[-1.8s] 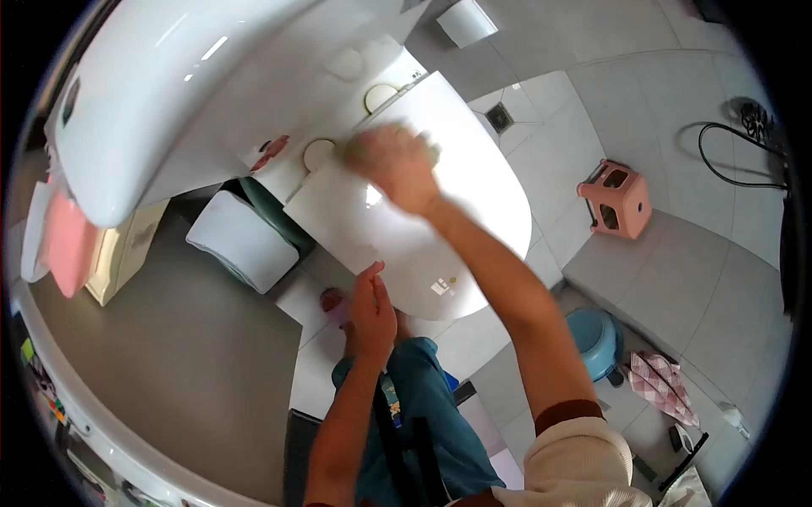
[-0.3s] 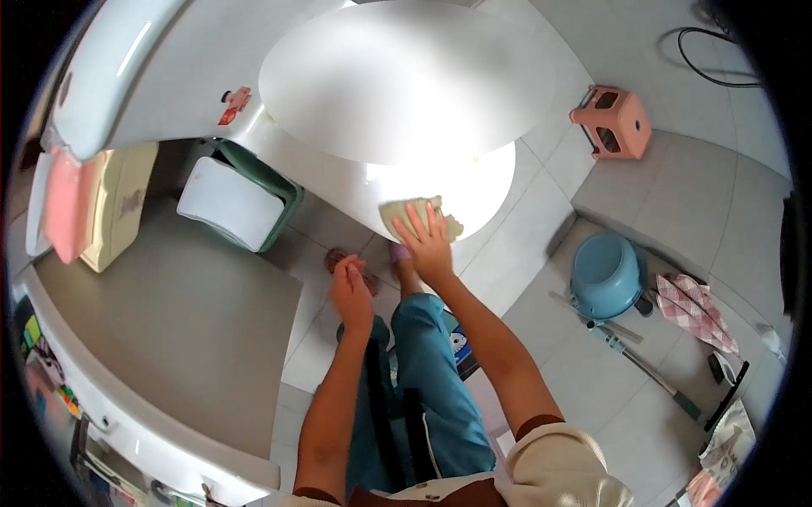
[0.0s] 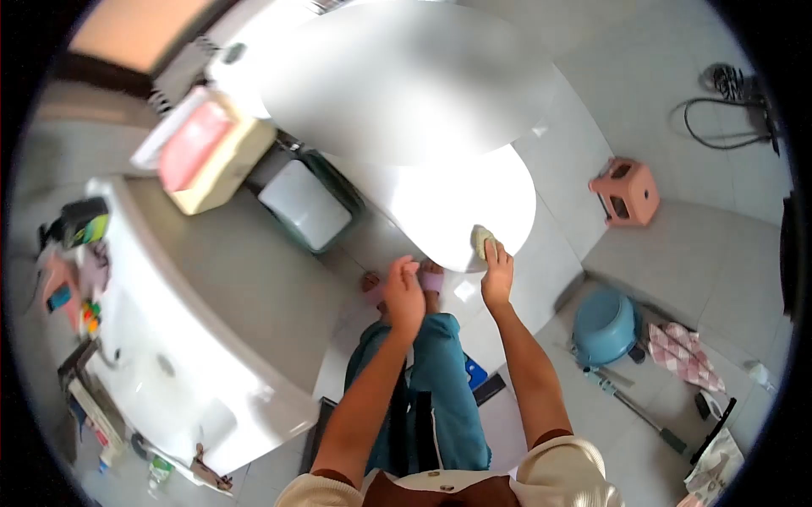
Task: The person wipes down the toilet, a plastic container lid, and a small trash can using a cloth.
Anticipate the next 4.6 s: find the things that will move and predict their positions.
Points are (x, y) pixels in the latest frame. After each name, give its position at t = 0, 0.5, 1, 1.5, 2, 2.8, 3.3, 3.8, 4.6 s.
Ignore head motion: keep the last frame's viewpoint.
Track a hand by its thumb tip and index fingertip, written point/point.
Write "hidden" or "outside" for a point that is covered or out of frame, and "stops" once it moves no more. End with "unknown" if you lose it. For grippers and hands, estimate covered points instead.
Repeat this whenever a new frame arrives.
green cleaning cloth: (481, 240) (254, 167) (270, 102) (296, 31) (244, 172) (235, 170) (378, 256) (366, 225) (372, 274)
pink tissue pack: (193, 143) (193, 143) (166, 133) (274, 10) stops
cream plastic container lid: (213, 165) (213, 165) (213, 165) (213, 165) (211, 148) (191, 159) (281, 242) (315, 297) (388, 290)
left hand: (405, 266)/(409, 259) (207, 211)/(186, 207) (151, 177)/(143, 168) (246, 103)/(229, 84) (198, 193)/(197, 203) (185, 205)/(170, 228) (254, 292)/(255, 289) (259, 352)/(269, 326) (335, 343)/(332, 316)
right hand: (490, 269)/(486, 240) (240, 183)/(241, 150) (191, 150)/(202, 84) (293, 16)/outside (230, 150)/(243, 122) (222, 149)/(238, 123) (368, 232)/(363, 219) (380, 248)/(367, 198) (407, 273)/(387, 258)

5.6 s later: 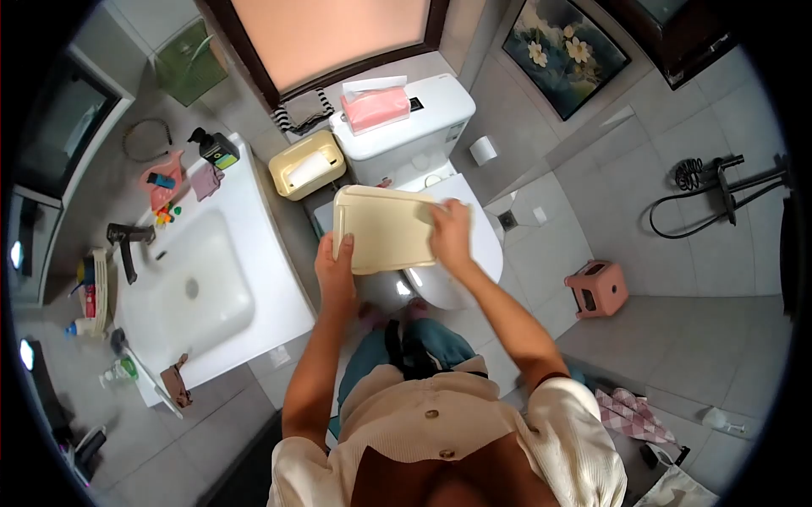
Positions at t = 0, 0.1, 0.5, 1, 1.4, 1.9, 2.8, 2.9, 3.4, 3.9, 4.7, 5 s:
green cleaning cloth: (435, 213) (427, 210) (377, 192) (371, 230) (457, 174) (386, 206) (427, 182) (373, 233) (371, 251) (419, 169) (373, 231) (446, 169)
cream plastic container lid: (387, 229) (391, 226) (409, 238) (386, 263) (386, 219) (400, 217) (379, 204) (384, 188) (380, 191) (371, 214) (365, 191) (372, 216)
left hand: (348, 235)/(352, 231) (339, 231)/(341, 226) (373, 232)/(369, 222) (367, 237)/(360, 222) (342, 216)/(337, 206) (350, 215)/(350, 209) (325, 201)/(330, 198) (326, 197)/(330, 194) (326, 199)/(330, 200) (316, 213)/(324, 209) (338, 229)/(346, 222) (317, 226)/(322, 221)
right hand: (437, 225)/(425, 208) (463, 231)/(453, 218) (389, 201)/(389, 167) (393, 230)/(381, 204) (457, 183)/(462, 162) (395, 218)/(382, 205) (415, 192)/(412, 178) (373, 243)/(361, 230) (375, 251)/(367, 254) (419, 179)/(412, 165) (371, 244)/(359, 223) (445, 178)/(442, 158)

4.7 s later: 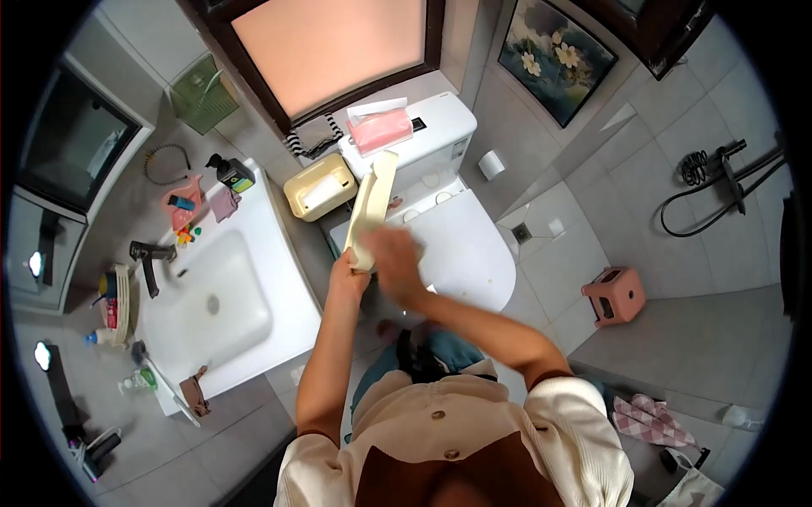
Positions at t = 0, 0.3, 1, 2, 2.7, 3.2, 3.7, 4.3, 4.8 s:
green cleaning cloth: (370, 242) (441, 183) (402, 231) hidden (449, 229) (440, 236) stops
cream plastic container lid: (370, 209) (376, 231) (342, 250) (326, 224) (444, 230) (429, 220) stops
white toilet paper roll: (322, 191) (322, 191) (322, 191) (322, 191) (322, 191) (322, 191) (316, 181) (310, 169) (300, 161)
left hand: (349, 246)/(357, 240) (328, 243)/(333, 239) (329, 249)/(321, 249) (322, 216)/(317, 212) (433, 238)/(425, 235) (306, 199)/(301, 198) (297, 188)/(296, 186) (317, 180)/(300, 180) (309, 173)/(294, 173)
right hand: (376, 257)/(363, 237) (444, 192)/(440, 174) (382, 207)/(391, 217) (321, 178)/(329, 182) (440, 238)/(442, 228) (336, 194)/(333, 180) (328, 163)/(332, 161) (321, 155)/(319, 148) (310, 159)/(318, 156)

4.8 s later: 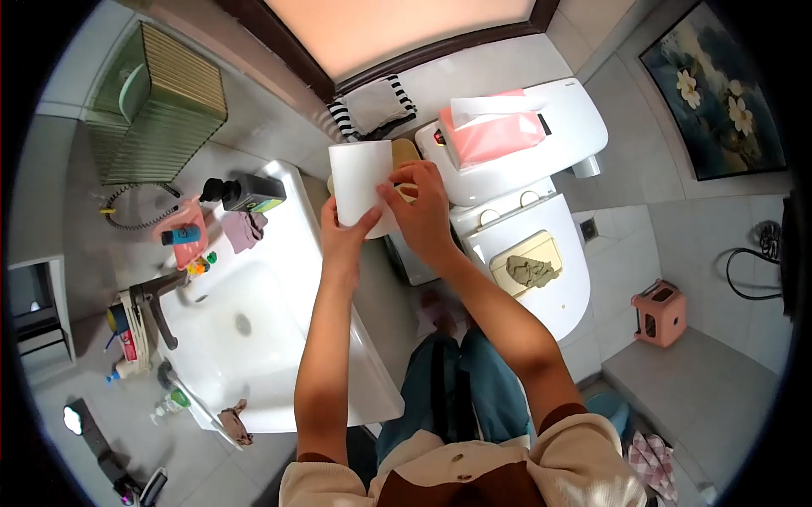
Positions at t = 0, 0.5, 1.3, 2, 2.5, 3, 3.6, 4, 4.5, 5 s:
white toilet paper roll: (362, 184) (364, 200) (372, 210) (353, 155) (365, 156) (375, 166) (379, 176) (388, 177) (396, 182) (383, 191)
left hand: (378, 208)/(350, 193) (384, 224)/(349, 206) (368, 228)/(344, 191) (356, 188)/(334, 143) (365, 187)/(349, 144) (370, 197)/(357, 154) (370, 206)/(366, 162) (377, 203)/(375, 164) (388, 202)/(384, 163) (425, 196)/(421, 189)
right hand: (382, 188)/(396, 180) (400, 200)/(407, 199) (401, 188)/(403, 180) (415, 173)/(411, 161) (403, 208)/(398, 201) (410, 215)/(407, 215) (412, 217)/(411, 214) (415, 215)/(414, 213) (424, 222)/(422, 222) (488, 230)/(482, 219)

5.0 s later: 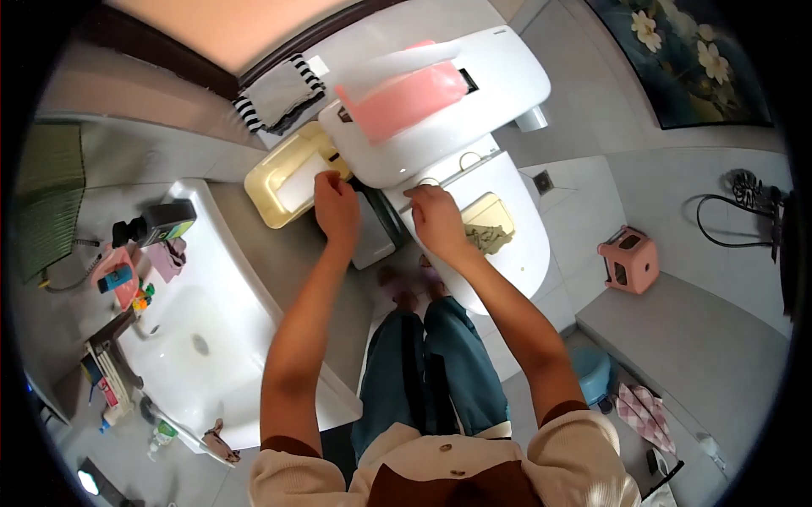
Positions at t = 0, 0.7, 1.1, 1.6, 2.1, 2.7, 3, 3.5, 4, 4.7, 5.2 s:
green cleaning cloth: (487, 237) (487, 237) (412, 259) (314, 244) (290, 192) (282, 183) (282, 183) (282, 183) (315, 199) (323, 247) (334, 225)
cream plastic container lid: (485, 223) (469, 231) (408, 247) (311, 230) (288, 179) (284, 172) (281, 173) (286, 169) (293, 170) (304, 178) (304, 172)
left hand: (341, 182)/(336, 175) (452, 257)/(444, 249) (384, 269)/(361, 275) (305, 264)/(278, 260) (277, 215)/(262, 212) (280, 211)/(264, 204) (275, 202)/(258, 189) (288, 199)/(265, 170) (294, 207)/(281, 175) (297, 209)/(322, 174) (291, 212)/(300, 172)
right hand: (417, 208)/(408, 197) (483, 235)/(506, 208) (434, 251)/(461, 215) (357, 223)/(376, 193) (331, 204)/(338, 178) (328, 200)/(327, 170) (311, 178)/(306, 150) (303, 164)/(305, 136) (332, 210)/(330, 196) (321, 223)/(326, 195) (340, 201)/(344, 177)

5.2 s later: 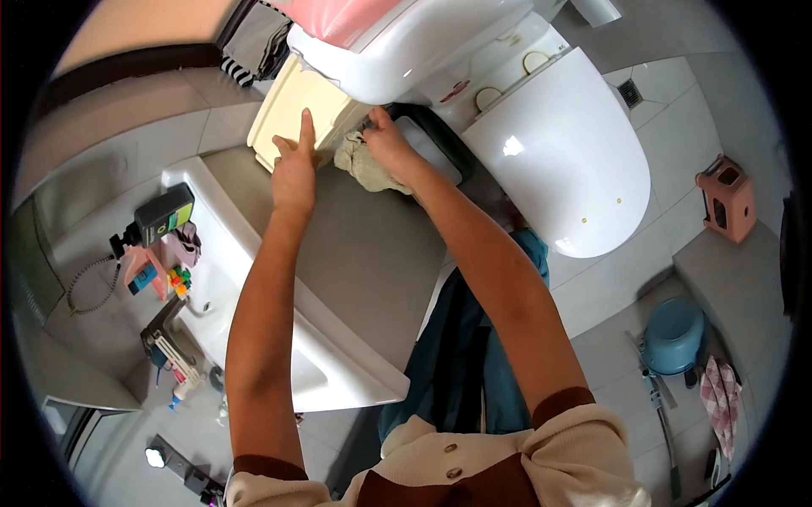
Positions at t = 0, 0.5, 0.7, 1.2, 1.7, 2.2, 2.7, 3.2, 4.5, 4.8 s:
green cleaning cloth: (363, 164) (362, 150) (361, 154) (351, 151) (356, 145) (364, 143) (360, 140) (363, 147) (396, 78) (307, 185)
pink tissue pack: (336, 18) (336, 18) (336, 18) (336, 18) (336, 18) (336, 18) (336, 18) (336, 18) outside (242, 135)
cream plastic container lid: (298, 112) (301, 108) (298, 109) (298, 109) (302, 109) (322, 117) (330, 116) (325, 118) (155, 241) (155, 241)
left hand: (309, 160)/(302, 112) (327, 153)/(299, 87) (326, 155)/(305, 92) (321, 158)/(314, 96) (319, 154)/(315, 93) (344, 129)/(341, 86) (339, 125)/(342, 86) (330, 140)/(330, 92) (281, 91)/(236, 67) (229, 193)/(220, 176)
right hand: (365, 133)/(368, 103) (352, 119)/(371, 98) (337, 129)/(368, 101) (324, 123)/(368, 92) (332, 108)/(365, 84) (363, 105)/(363, 96) (358, 104)/(372, 94) (358, 114)/(377, 99) (384, 20)/outside (294, 147)/(281, 94)

